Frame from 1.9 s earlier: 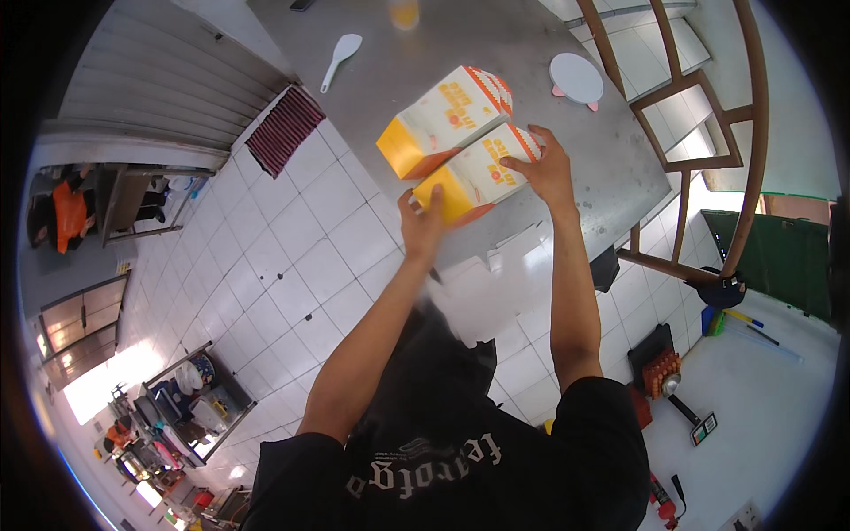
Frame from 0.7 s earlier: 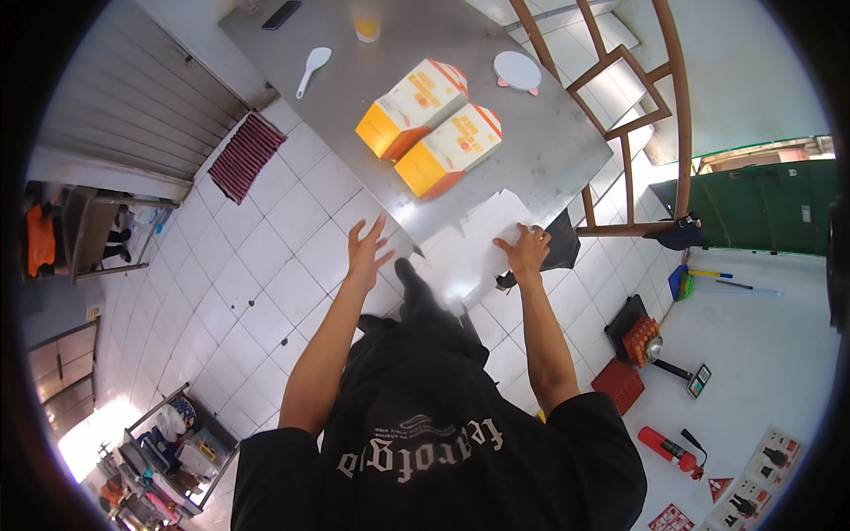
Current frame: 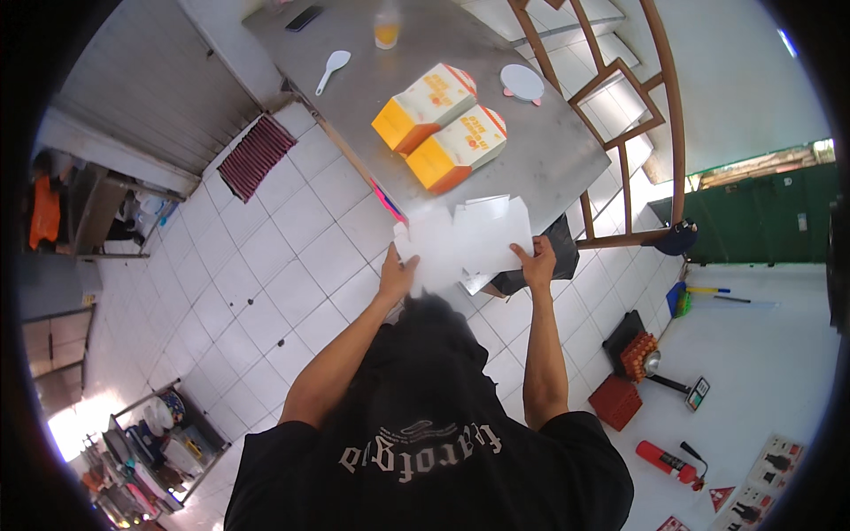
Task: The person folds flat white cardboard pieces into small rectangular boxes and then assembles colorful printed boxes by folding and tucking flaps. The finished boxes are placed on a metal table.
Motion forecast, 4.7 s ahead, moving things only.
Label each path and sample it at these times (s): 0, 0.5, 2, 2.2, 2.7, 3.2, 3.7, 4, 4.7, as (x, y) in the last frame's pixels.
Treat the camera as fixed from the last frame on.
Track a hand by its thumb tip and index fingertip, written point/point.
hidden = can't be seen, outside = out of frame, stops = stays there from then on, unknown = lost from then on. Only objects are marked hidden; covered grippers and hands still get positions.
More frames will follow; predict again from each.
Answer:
foldable cardboard box blank, white inside: (461, 248) (467, 240) (484, 252) (480, 237) (422, 276) (361, 306) (327, 328) (329, 323) (310, 288)
stack of flat white cardboard blanks: (478, 243) (469, 241) (489, 221) stops
left hand: (417, 259)/(405, 240) (437, 271)/(403, 252) (434, 254)/(429, 252) (415, 238)/(417, 241) (347, 256)/(352, 244) (346, 301)/(334, 278) (355, 340)/(307, 296) (355, 341)/(332, 307) (341, 303)/(315, 282)
right hand: (512, 247)/(527, 239) (507, 242)/(527, 228) (520, 241)/(524, 232) (533, 240)/(533, 228) (452, 269)/(457, 247) (406, 302)/(399, 265) (383, 313)/(387, 285) (380, 307)/(388, 277) (362, 259)/(373, 246)

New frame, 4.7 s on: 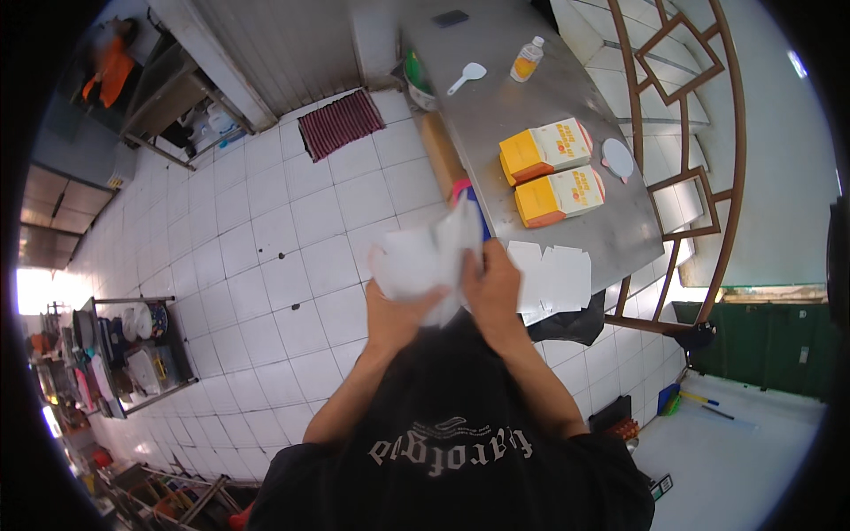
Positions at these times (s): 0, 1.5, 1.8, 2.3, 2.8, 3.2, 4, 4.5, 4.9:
foldable cardboard box blank, white inside: (433, 262) (427, 261) (426, 210) (427, 215) (409, 217) (440, 229) (439, 291) (448, 329) (433, 300)
left hand: (447, 287)/(424, 259) (389, 248)/(403, 243) (372, 234)/(392, 224) (375, 234)/(396, 223) (362, 237)/(380, 226) (390, 250)/(411, 240) (411, 272)/(423, 269) (428, 317)/(430, 300) (404, 297)/(412, 260)
right hand: (467, 257)/(480, 249) (413, 271)/(409, 241) (403, 321)/(394, 302) (411, 307)/(413, 289) (404, 300)/(410, 277) (417, 308)/(419, 294) (413, 252)/(400, 216) (421, 287)/(407, 279) (438, 306)/(409, 298)

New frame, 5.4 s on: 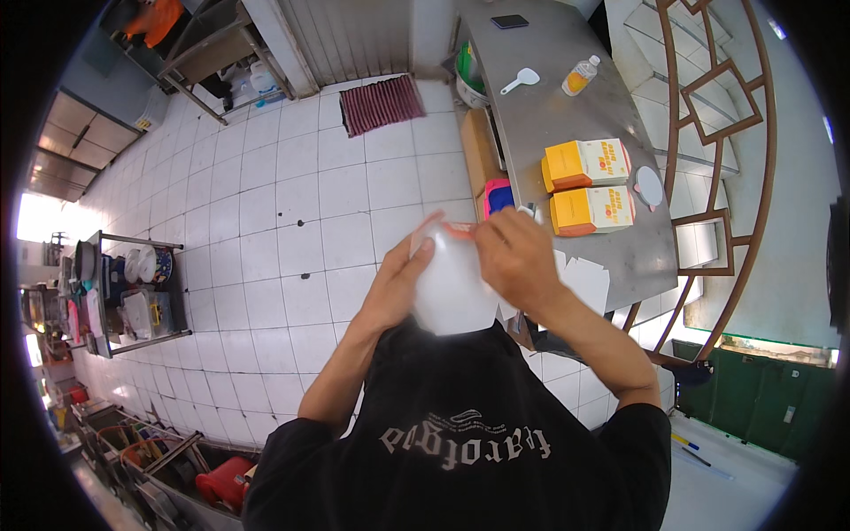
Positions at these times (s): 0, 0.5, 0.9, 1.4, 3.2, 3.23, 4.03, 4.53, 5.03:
foldable cardboard box blank, white inside: (458, 279) (477, 224) (463, 238) (453, 268) (427, 364) (423, 363) (410, 366) (422, 353) (422, 355)
left hand: (430, 240)/(439, 215) (394, 212)/(414, 204) (415, 234)/(425, 214) (389, 240)/(402, 227) (363, 356)/(367, 357) (361, 356)/(365, 358) (355, 359)/(359, 359) (350, 351)/(357, 349) (350, 341)/(355, 336)
right hand: (484, 245)/(477, 231) (467, 300)/(456, 271) (456, 292)/(450, 270) (508, 226)/(504, 203) (466, 350)/(464, 322) (469, 356)/(464, 327) (470, 383)/(475, 378) (499, 308)/(508, 294) (502, 331)/(495, 312)

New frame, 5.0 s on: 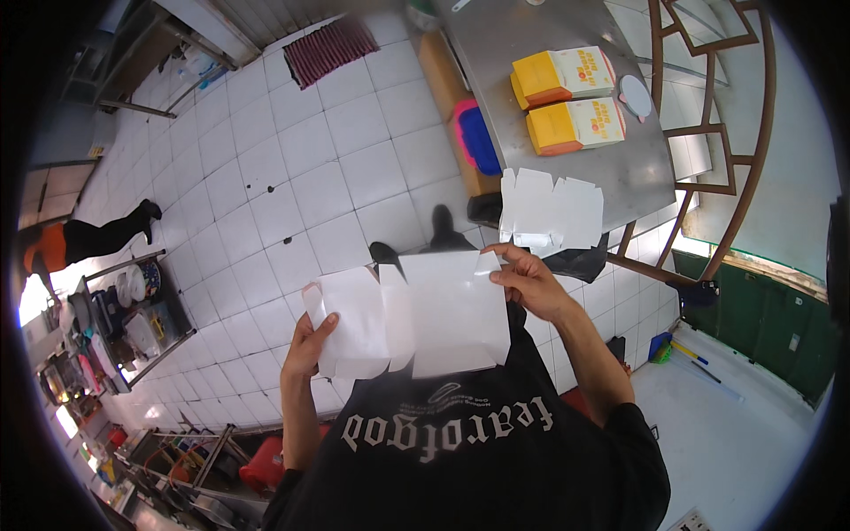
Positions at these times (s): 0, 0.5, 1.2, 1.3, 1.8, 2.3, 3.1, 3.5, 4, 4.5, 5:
foldable cardboard box blank, white inside: (409, 313) (413, 317) (371, 246) (361, 243) (379, 239) (445, 222) (538, 214) (537, 216) (565, 204) (591, 198) (569, 147)
left hand: (334, 313)/(339, 304) (343, 316)/(345, 304) (292, 284)/(300, 275) (277, 279)/(286, 267) (290, 261)/(291, 245) (377, 203)/(364, 185) (507, 203)/(497, 170) (476, 215)/(463, 185) (528, 203)/(532, 176) (582, 211)/(588, 202) (542, 155)/(549, 136)
right hand: (490, 276)/(480, 254) (487, 287)/(485, 286) (470, 271)/(457, 243) (463, 270)/(451, 246) (488, 223)/(484, 240) (519, 238)/(522, 215) (570, 215)/(586, 188) (576, 209)/(580, 197) (598, 203)/(596, 200) (622, 209)/(626, 195) (600, 109)/(596, 106)

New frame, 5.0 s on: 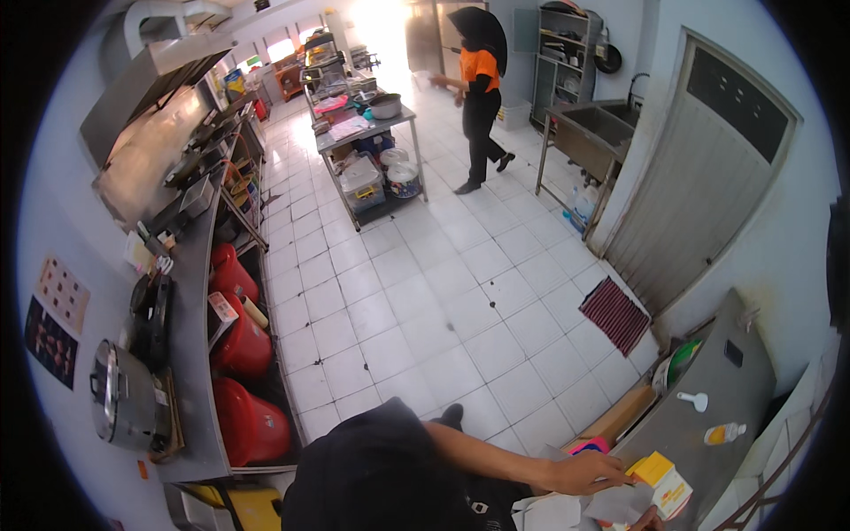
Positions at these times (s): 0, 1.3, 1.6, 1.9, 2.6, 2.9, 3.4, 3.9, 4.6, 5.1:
foldable cardboard box blank, white inside: (619, 506) (636, 410) (555, 289) (371, 236) (251, 222) (227, 213) (208, 186) (215, 192) (240, 186) (267, 185)
left hand: (612, 489)/(626, 486) (605, 407)/(616, 396) (507, 324)/(513, 308) (357, 288)/(351, 276) (248, 244)/(245, 240) (226, 229)/(221, 226) (207, 200)/(203, 201) (203, 197)/(202, 199) (241, 193)/(243, 189) (266, 198)/(270, 191)
right hand: (653, 510)/(652, 510) (628, 411)/(627, 417) (536, 321)/(538, 316) (376, 283)/(376, 272) (256, 242)/(252, 239) (234, 231)/(229, 227) (224, 188)/(225, 175) (222, 190)/(216, 185) (243, 192)/(245, 190) (270, 194)/(271, 191)

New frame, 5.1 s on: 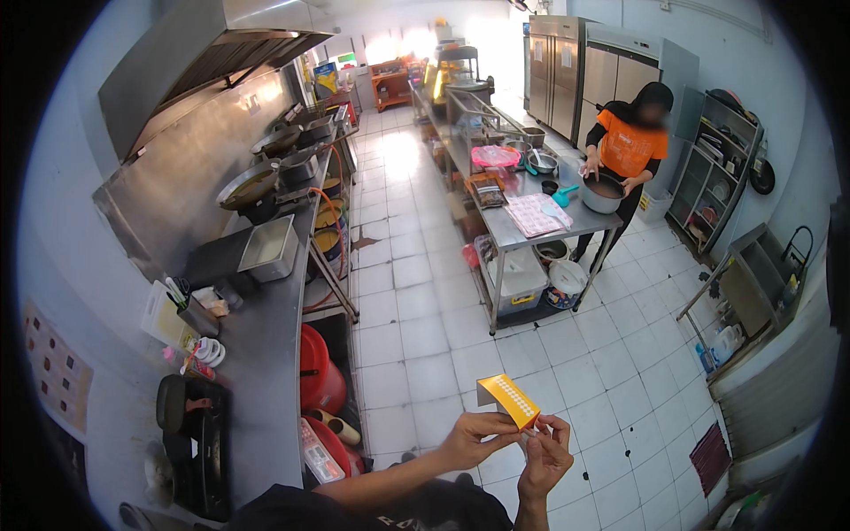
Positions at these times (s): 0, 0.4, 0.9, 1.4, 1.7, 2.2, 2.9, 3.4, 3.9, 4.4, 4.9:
foldable cardboard box blank, white inside: (507, 401) (529, 389) (567, 414) (496, 392) (482, 404) (459, 421) (467, 410) (506, 449) (538, 481) outside outside
left hand: (514, 441)/(523, 428) (532, 428)/(548, 412) (516, 389)/(533, 401) (517, 401)/(517, 394) (517, 412)/(517, 403) (495, 436)/(493, 423) (490, 447)/(491, 431) (484, 412)/(486, 401) (508, 459)/(517, 456) outside/(585, 528) outside
right hand: (528, 439)/(527, 429) (544, 421)/(548, 412) (614, 422)/(627, 424) (534, 425)/(530, 418) (534, 422)/(540, 413) (506, 425)/(506, 418) (500, 426)/(510, 421) (532, 456)/(541, 455) (545, 467)/(545, 464) outside/(596, 527) outside

